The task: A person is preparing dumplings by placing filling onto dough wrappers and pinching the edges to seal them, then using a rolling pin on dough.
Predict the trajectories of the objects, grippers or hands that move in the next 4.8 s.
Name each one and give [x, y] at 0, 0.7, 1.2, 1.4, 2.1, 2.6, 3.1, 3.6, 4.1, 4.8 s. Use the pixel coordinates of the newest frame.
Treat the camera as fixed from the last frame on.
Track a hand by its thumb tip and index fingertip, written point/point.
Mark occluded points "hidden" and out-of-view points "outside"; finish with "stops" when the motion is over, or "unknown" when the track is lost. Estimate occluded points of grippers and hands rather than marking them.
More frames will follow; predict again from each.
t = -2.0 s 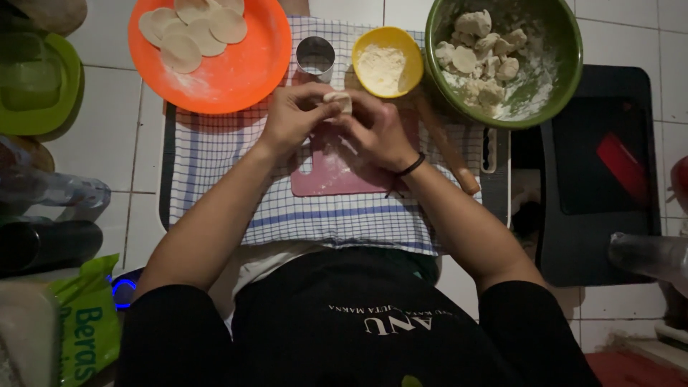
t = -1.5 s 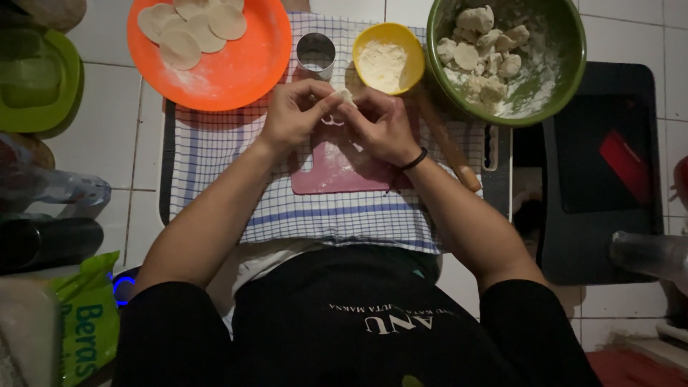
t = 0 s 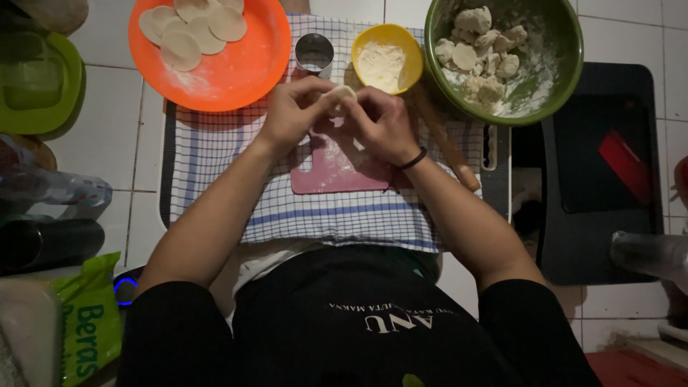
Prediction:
round dough wrapper: [341, 95] [341, 104] [335, 101] [338, 101] [336, 99] [343, 111] [343, 105] [343, 103] [340, 106] [336, 113]
left hand: [341, 92]/[340, 86] [339, 96]/[344, 83] [328, 85]/[333, 87] [333, 90]/[336, 90] [321, 88]/[328, 93] [338, 105]/[337, 104] [332, 95]/[342, 83] [336, 100]/[339, 101] [338, 102]/[341, 106] [340, 112]/[336, 108]
right hand: [341, 101]/[342, 106] [334, 116]/[356, 134] [329, 127]/[347, 128] [334, 114]/[351, 134] [335, 119]/[331, 107] [340, 123]/[340, 129] [344, 119]/[345, 126] [334, 122]/[334, 126] [340, 119]/[342, 130] [341, 134]/[348, 140]

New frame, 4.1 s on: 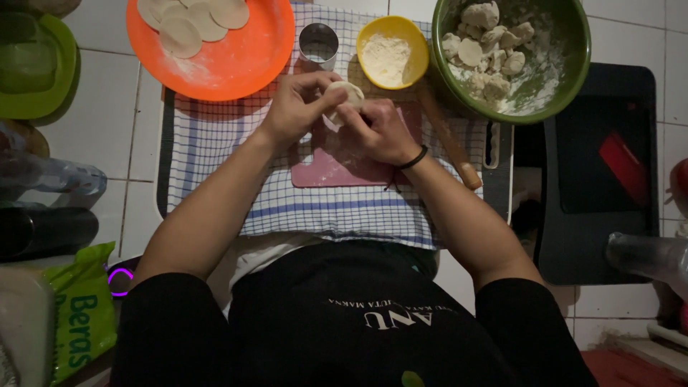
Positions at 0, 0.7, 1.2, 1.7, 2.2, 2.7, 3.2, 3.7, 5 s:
round dough wrapper: [343, 100] [339, 107] [348, 100] [352, 104] [351, 111] [346, 104] [345, 97] [343, 102] [343, 95]
left hand: [341, 96]/[344, 100] [343, 106]/[339, 102] [340, 82]/[346, 85] [344, 88]/[339, 104] [350, 102]/[342, 108] [347, 96]/[348, 93] [336, 83]/[340, 88] [339, 91]/[335, 96] [338, 90]/[340, 91]
right hand: [343, 114]/[345, 124] [344, 129]/[350, 135] [342, 108]/[353, 127] [342, 111]/[354, 129] [337, 124]/[361, 140] [345, 112]/[362, 133] [341, 110]/[360, 134] [334, 123]/[356, 133] [351, 105]/[362, 129]

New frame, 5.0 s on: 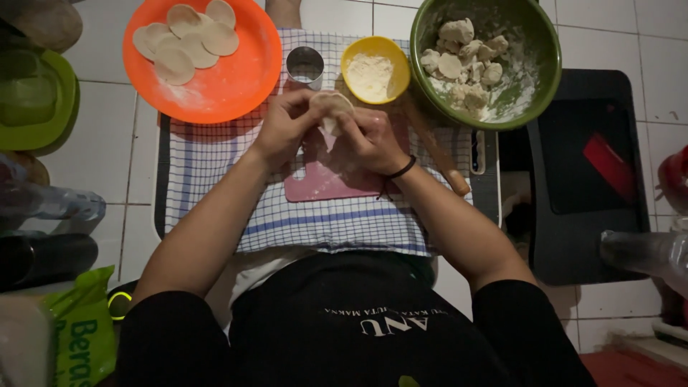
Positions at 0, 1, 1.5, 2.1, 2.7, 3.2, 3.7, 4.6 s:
round dough wrapper: [331, 109] [332, 106] [337, 95] [337, 81] [350, 83] [339, 113] [342, 123] [347, 136]
left hand: [326, 103]/[328, 105] [317, 94]/[325, 99] [319, 90]/[326, 90] [342, 85]/[337, 87] [348, 93]/[341, 91] [346, 88]/[346, 85] [356, 97]/[353, 98] [345, 128]/[340, 117]
right hand: [339, 117]/[352, 140] [330, 126]/[353, 144] [330, 107]/[344, 115] [336, 85]/[336, 74] [351, 79]/[346, 65] [368, 101]/[369, 99] [381, 153]/[387, 139] [354, 137]/[360, 129]

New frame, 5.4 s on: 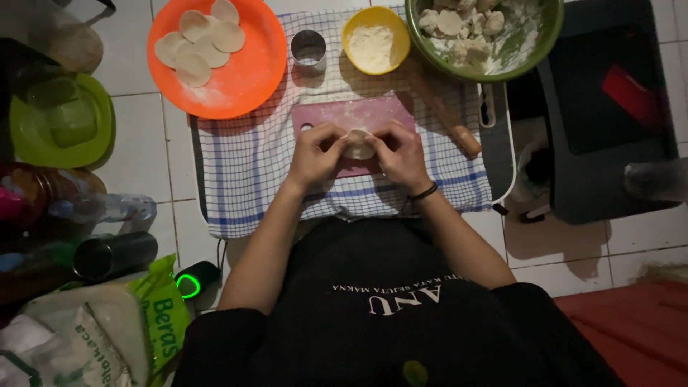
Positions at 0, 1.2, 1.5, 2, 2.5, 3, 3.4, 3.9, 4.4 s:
round dough wrapper: [358, 145] [359, 141] [359, 141] [359, 140] [358, 140] [354, 134] [336, 126] [289, 144] [301, 149]
yellow bowl of flour: [376, 41] [362, 56] [356, 58] stops
left hand: [354, 141]/[352, 143] [357, 138]/[355, 140] [357, 138]/[356, 140] [357, 138]/[356, 139] [358, 138]/[355, 138] [351, 132]/[350, 124] [325, 122]/[330, 118] [291, 159]/[274, 134] [304, 162]/[288, 134]
right hand: [365, 137]/[368, 138] [367, 98]/[365, 93] [361, 70]/[362, 55] [355, 69]/[352, 68] [357, 66]/[352, 52] [358, 64]/[359, 66] [366, 63]/[365, 58] [362, 119]/[363, 113] [364, 125]/[357, 122]

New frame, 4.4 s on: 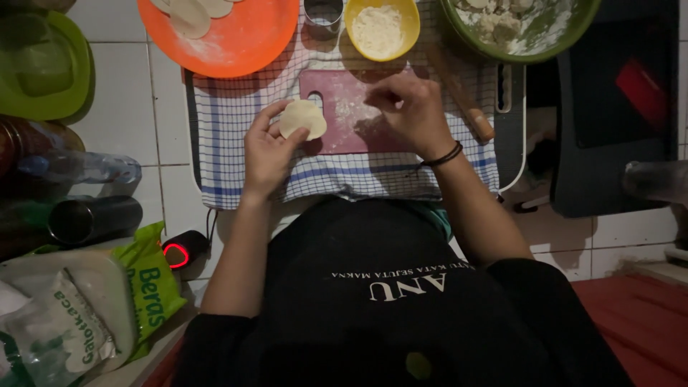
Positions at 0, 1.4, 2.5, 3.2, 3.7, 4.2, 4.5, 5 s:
round dough wrapper: [302, 120] [319, 126] [350, 120] [355, 106] [361, 103] [366, 112] stops
left hand: [305, 135]/[288, 102] [320, 133]/[310, 96] [347, 130]/[341, 101] [355, 121]/[348, 105] [356, 139]/[355, 111] [368, 154]/[363, 117] [375, 164]/[374, 122] [378, 164]/[371, 122]
right hand: [373, 99]/[367, 95] [362, 150]/[374, 104] [362, 133]/[367, 109] [349, 153]/[356, 103] [370, 129]/[358, 111] [380, 49]/[389, 41] [384, 37]/[386, 37] [385, 40]/[383, 37]

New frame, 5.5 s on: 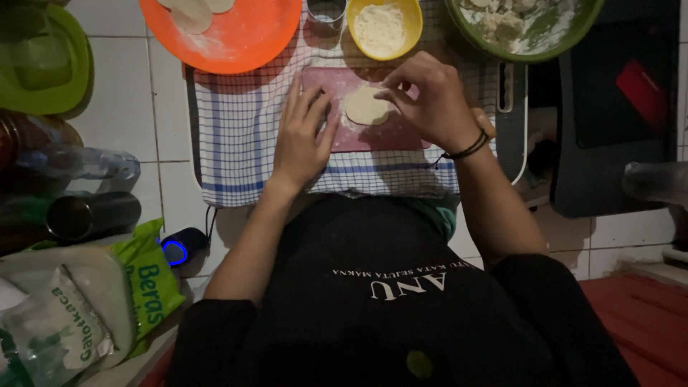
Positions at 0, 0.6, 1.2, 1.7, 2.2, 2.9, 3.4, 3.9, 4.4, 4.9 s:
round dough wrapper: [367, 105] [367, 105] [366, 110] [374, 108] [380, 111] stops
wooden rolling pin: [463, 96] [463, 96] [463, 96] [463, 96] [468, 90] [379, 113] [377, 113] [375, 98] [375, 88] [378, 123]
left hand: [336, 120]/[332, 96] [358, 141]/[340, 94] [356, 154]/[342, 98] [364, 156]/[353, 106] [385, 129]/[384, 95] [369, 130]/[359, 89] [373, 126]/[353, 80] [376, 97]/[350, 55] [368, 79]/[345, 48] [376, 137]/[356, 95]
right hand: [380, 95]/[387, 86] [385, 97]/[376, 86] [359, 144]/[361, 98] [416, 100]/[424, 81] [473, 112]/[482, 104] [383, 124]/[400, 87] [380, 121]/[404, 81] [383, 89]/[405, 53] [387, 68]/[399, 60] [382, 124]/[408, 88]

